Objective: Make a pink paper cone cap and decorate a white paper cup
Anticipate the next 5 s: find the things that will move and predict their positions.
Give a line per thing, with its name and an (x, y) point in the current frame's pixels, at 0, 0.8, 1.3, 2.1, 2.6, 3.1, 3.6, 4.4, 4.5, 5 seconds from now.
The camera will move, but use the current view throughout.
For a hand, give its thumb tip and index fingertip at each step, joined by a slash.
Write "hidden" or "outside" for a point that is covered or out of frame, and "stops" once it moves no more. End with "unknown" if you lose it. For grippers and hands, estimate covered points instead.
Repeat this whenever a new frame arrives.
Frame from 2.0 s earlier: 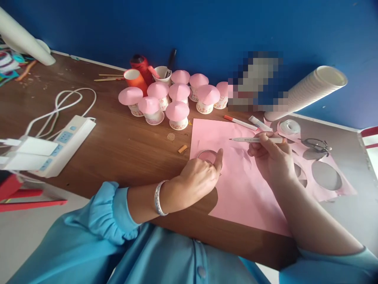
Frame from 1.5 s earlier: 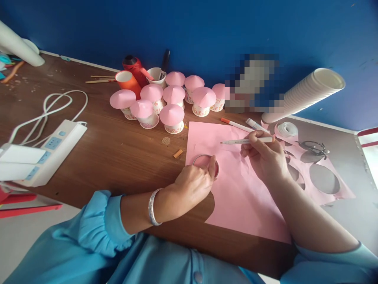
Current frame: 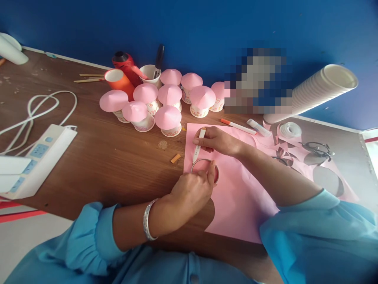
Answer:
white marker pen: (198, 146) (228, 147) (246, 174) (221, 209) (209, 212) (202, 208) (322, 248) (219, 158) (218, 157) (214, 154)
left hand: (201, 177)/(210, 166) (200, 177)/(210, 161) (208, 178)/(211, 159) (211, 180)/(212, 158) (212, 179)/(213, 156) (197, 172)/(213, 158) (194, 173)/(211, 158) (198, 181)/(200, 176) (196, 179)/(192, 181) (212, 150)/(212, 155)
right hand: (189, 142)/(201, 146) (221, 142)/(227, 147) (238, 172)/(240, 175) (222, 216)/(219, 220) (207, 225)/(207, 228) (199, 220)/(199, 223) (280, 250)/(274, 246) (200, 184)/(203, 164) (200, 185)/(202, 165) (201, 183)/(200, 165)

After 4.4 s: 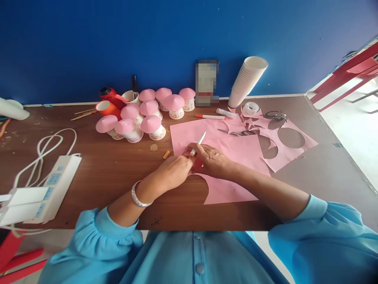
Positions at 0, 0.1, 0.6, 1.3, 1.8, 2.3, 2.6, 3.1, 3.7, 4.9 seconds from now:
white marker pen: (198, 144) (198, 143) (194, 141) (156, 155) (166, 153) (167, 156) (168, 160) (166, 168) (172, 181) (146, 176)
left hand: (188, 166)/(190, 164) (185, 165)/(183, 168) (191, 138)/(194, 144) (168, 153)/(170, 151) (174, 155)/(172, 153) (176, 157)/(173, 155) (176, 160)/(173, 158) (173, 165)/(173, 164) (178, 177)/(179, 176) (160, 169)/(158, 167)
right hand: (190, 169)/(187, 151) (191, 170)/(187, 152) (192, 169)/(185, 153) (194, 170)/(187, 144) (193, 168)/(186, 145) (192, 168)/(186, 149) (194, 168)/(187, 149) (192, 168)/(185, 149) (191, 169)/(186, 149) (193, 169)/(184, 151)

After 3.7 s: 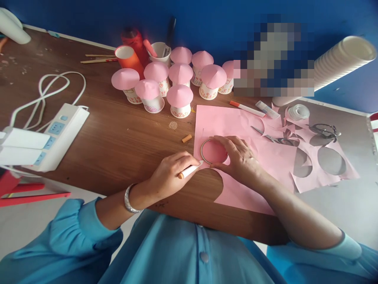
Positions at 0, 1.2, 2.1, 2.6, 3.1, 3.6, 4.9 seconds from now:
thin ring bangle template: (214, 152) (214, 152) (211, 138) (143, 121) stops
white marker pen: (190, 170) (173, 160) (142, 142) (123, 141) (264, 168) (301, 147) (277, 155)
small orange marker cap: (187, 139) (187, 139) (187, 139) (189, 137) (191, 136) (193, 134) (237, 147)
left hand: (197, 167)/(200, 168) (184, 154)/(186, 153) (160, 137)/(155, 130) (152, 132)/(143, 125) (214, 149)/(218, 132) (193, 135)/(191, 134) (229, 150)/(235, 150)
right hand: (210, 162)/(212, 138) (211, 162)/(209, 140) (220, 151)/(216, 157) (184, 135)/(178, 135) (237, 173)/(231, 166) (276, 145)/(268, 146) (257, 156)/(246, 153)

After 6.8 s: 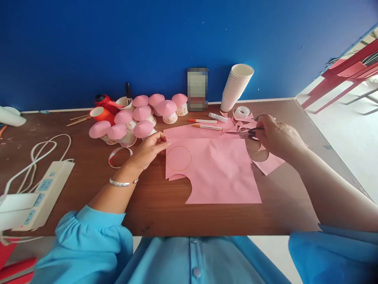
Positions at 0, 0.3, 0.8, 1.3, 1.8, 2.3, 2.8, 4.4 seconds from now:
pink paper sheet: (211, 168) (208, 169) (210, 171) (210, 171) (207, 174) (207, 168) (207, 148) (214, 157)
black-handled scissors: (249, 131) (278, 127) (202, 160) (202, 177) (221, 149) (211, 158) (204, 166) (208, 191)
paper cup with pink cone cap: (145, 131) (145, 131) (142, 142) stops
left hand: (172, 143)/(166, 142) (172, 142)/(165, 141) (190, 154)/(192, 149) (199, 159)/(202, 161) (180, 149)/(180, 149) (178, 149)/(177, 149) (176, 136)/(171, 136) (201, 169)/(200, 163)
right hand: (259, 130)/(257, 126) (286, 129)/(283, 123) (215, 157)/(210, 157) (211, 186)/(197, 168) (225, 159)/(220, 150) (214, 169)/(210, 158) (208, 179)/(201, 166) (210, 199)/(200, 198)

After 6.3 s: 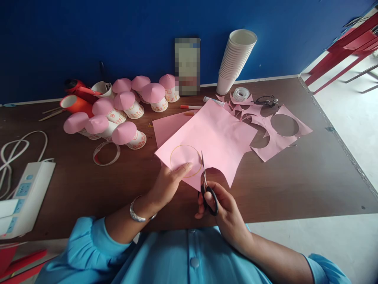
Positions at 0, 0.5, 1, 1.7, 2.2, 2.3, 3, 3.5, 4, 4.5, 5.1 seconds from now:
black-handled scissors: (205, 182) (206, 183) (206, 184) (214, 200) (218, 182) (216, 181) (206, 171) stops
left hand: (195, 166)/(194, 157) (193, 160)/(196, 157) (190, 161)/(193, 163) (191, 158)/(189, 156) (189, 156)/(187, 154) (189, 157)/(188, 155) (191, 161)/(198, 160) (191, 162)/(198, 158) (191, 162)/(197, 155) (191, 162)/(197, 155) (191, 161)/(199, 160)
right hand: (205, 190)/(199, 190) (205, 190)/(199, 190) (206, 190)/(199, 189) (221, 208)/(205, 208) (220, 183)/(217, 198) (219, 181)/(214, 195) (207, 173)/(203, 186) (207, 174)/(200, 179) (207, 174)/(204, 183) stops

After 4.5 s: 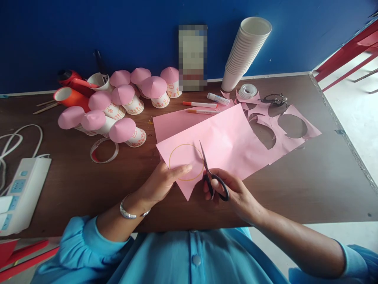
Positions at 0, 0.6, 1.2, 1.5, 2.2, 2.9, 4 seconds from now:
pink paper sheet: (213, 146) (213, 146) (216, 148) (216, 148) (216, 150) (217, 155) (217, 162)
left hand: (194, 164)/(199, 156) (193, 163)/(201, 161) (193, 162)/(200, 155) (192, 162)/(198, 152) (193, 161)/(197, 154) (190, 160)/(191, 157) (186, 159)/(186, 159)

